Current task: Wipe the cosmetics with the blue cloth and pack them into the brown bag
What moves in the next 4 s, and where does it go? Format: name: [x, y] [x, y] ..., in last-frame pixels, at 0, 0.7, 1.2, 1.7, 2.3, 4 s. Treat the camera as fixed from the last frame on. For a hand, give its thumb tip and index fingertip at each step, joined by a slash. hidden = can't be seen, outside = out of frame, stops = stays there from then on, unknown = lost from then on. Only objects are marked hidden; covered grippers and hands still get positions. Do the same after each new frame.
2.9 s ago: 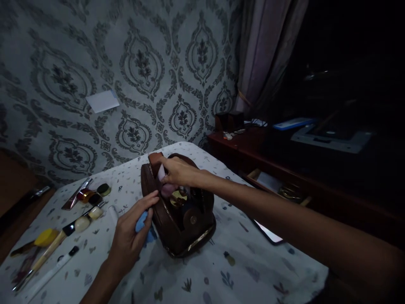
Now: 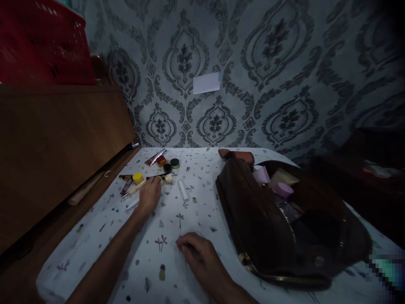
blue cloth: hidden hidden hidden [155, 190] [165, 211] [195, 220]
metallic rose-silver tube: [155, 157] [156, 157] [160, 164] [167, 172] [180, 213] hidden
left hand: [158, 184]/[161, 183] [155, 161]/[152, 161] unknown
right hand: [185, 246]/[176, 249] [185, 253]/[174, 247] [182, 255]/[173, 245] [194, 234]/[193, 216] [200, 222]/[199, 203] [195, 228]/[197, 225]

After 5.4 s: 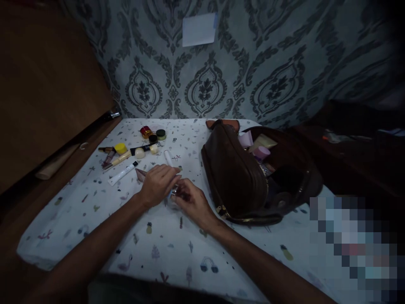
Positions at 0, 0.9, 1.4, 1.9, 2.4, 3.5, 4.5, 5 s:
blue cloth: hidden hidden [176, 181] [151, 175] [174, 176] [174, 177] [166, 181] [159, 193]
metallic rose-silver tube: [155, 182] [167, 184] [160, 182] [165, 185] [162, 181] [178, 158] [181, 178] [182, 174]
left hand: [180, 176]/[178, 176] [164, 164]/[164, 162] [177, 184]/[180, 177] [150, 179]/[153, 167] [167, 191]/[175, 180] [173, 194]/[180, 177] [165, 195]/[168, 183] [163, 186]/[162, 174]
right hand: [173, 197]/[175, 190] [175, 194]/[177, 184] [176, 194]/[176, 185] [176, 195]/[174, 182] [174, 189]/[174, 184] [184, 181]/[183, 176] [186, 175]/[184, 181] [184, 178]/[184, 176]

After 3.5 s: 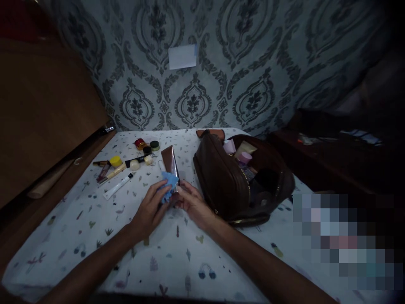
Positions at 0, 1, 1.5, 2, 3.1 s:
blue cloth: [168, 185] [161, 190] [155, 202] [152, 196] [151, 197]
metallic rose-silver tube: [171, 167] [175, 186] [175, 182] [182, 182] [163, 216]
left hand: [168, 202]/[174, 185] [160, 203]/[163, 191] [158, 195]/[157, 184] [151, 184]/[148, 178] [148, 179]/[151, 190]
right hand: [177, 188]/[177, 184] [179, 183]/[178, 188] [177, 186]/[178, 184] [178, 185]/[176, 186] [165, 226]/[153, 210]

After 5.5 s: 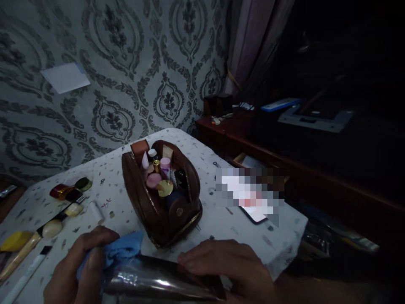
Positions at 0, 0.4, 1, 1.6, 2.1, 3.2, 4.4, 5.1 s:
blue cloth: hidden [148, 205] [145, 221] [146, 222] [146, 221] [147, 220] [148, 220] [127, 227]
metallic rose-silver tube: [161, 279] [201, 214] [176, 172] [153, 172] [148, 171] [150, 172] [148, 175] [145, 168]
right hand: [195, 298]/[185, 269] [229, 209]/[229, 220] [186, 170]/[191, 179] [155, 171]/[153, 172] [152, 170]/[152, 167] [146, 157]/[144, 159] [148, 157]/[141, 158] [140, 159]/[141, 163]

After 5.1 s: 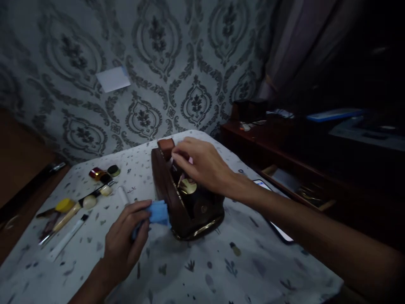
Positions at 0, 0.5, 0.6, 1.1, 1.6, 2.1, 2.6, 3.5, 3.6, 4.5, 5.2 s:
blue cloth: [157, 214] [128, 212] [120, 208] [97, 201] [91, 196] [91, 203] [86, 206] [93, 219] [93, 219] [128, 227] [111, 229]
black tube with silver cap: [94, 195] [94, 195] [94, 195] [94, 195] [101, 192] [103, 194] [94, 191] [102, 208] [102, 206] [97, 224] [120, 228]
left hand: [144, 221]/[151, 219] [120, 210]/[125, 209] [112, 203]/[118, 201] [90, 198]/[97, 195] [90, 195]/[90, 196] [91, 200]/[91, 200] [85, 202]/[86, 202] [89, 223]/[92, 213] [91, 222]/[92, 214] [124, 222]/[125, 223] [107, 221]/[110, 222]
right hand: [174, 155]/[173, 159] [162, 210]/[152, 207] [157, 219]/[145, 218] [115, 255]/[111, 262] [120, 252]/[118, 251] [122, 248]/[117, 253] [121, 247]/[116, 254] [121, 247]/[114, 253] [120, 247]/[113, 253] [131, 232]/[125, 227] [129, 232]/[128, 232]

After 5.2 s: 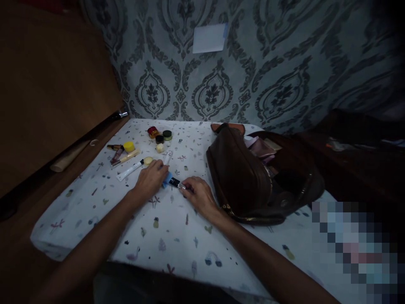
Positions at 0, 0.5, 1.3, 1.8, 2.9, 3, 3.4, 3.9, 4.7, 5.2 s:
blue cloth: [167, 179] [176, 184] [169, 179] [169, 183] [175, 186] [172, 188] [170, 187] [168, 192] stops
black tube with silver cap: [175, 182] [181, 186] [176, 184] [175, 186] [176, 188] [176, 188] [174, 188] [171, 191] [178, 192] [185, 189]
left hand: [167, 172]/[166, 174] [176, 178]/[176, 178] [170, 171]/[169, 173] [171, 176]/[168, 181] [176, 177]/[172, 185] [176, 177]/[171, 185] [176, 177]/[171, 187] [181, 179]/[177, 187] [173, 166]/[169, 177] [177, 169]/[179, 173]
right hand: [181, 189]/[181, 188] [185, 191]/[184, 191] [180, 190]/[181, 188] [181, 192]/[180, 190] [175, 191]/[179, 187] [175, 190]/[180, 190] [178, 190]/[180, 187] [180, 186]/[182, 177] [175, 193]/[174, 182] [183, 184]/[182, 190]

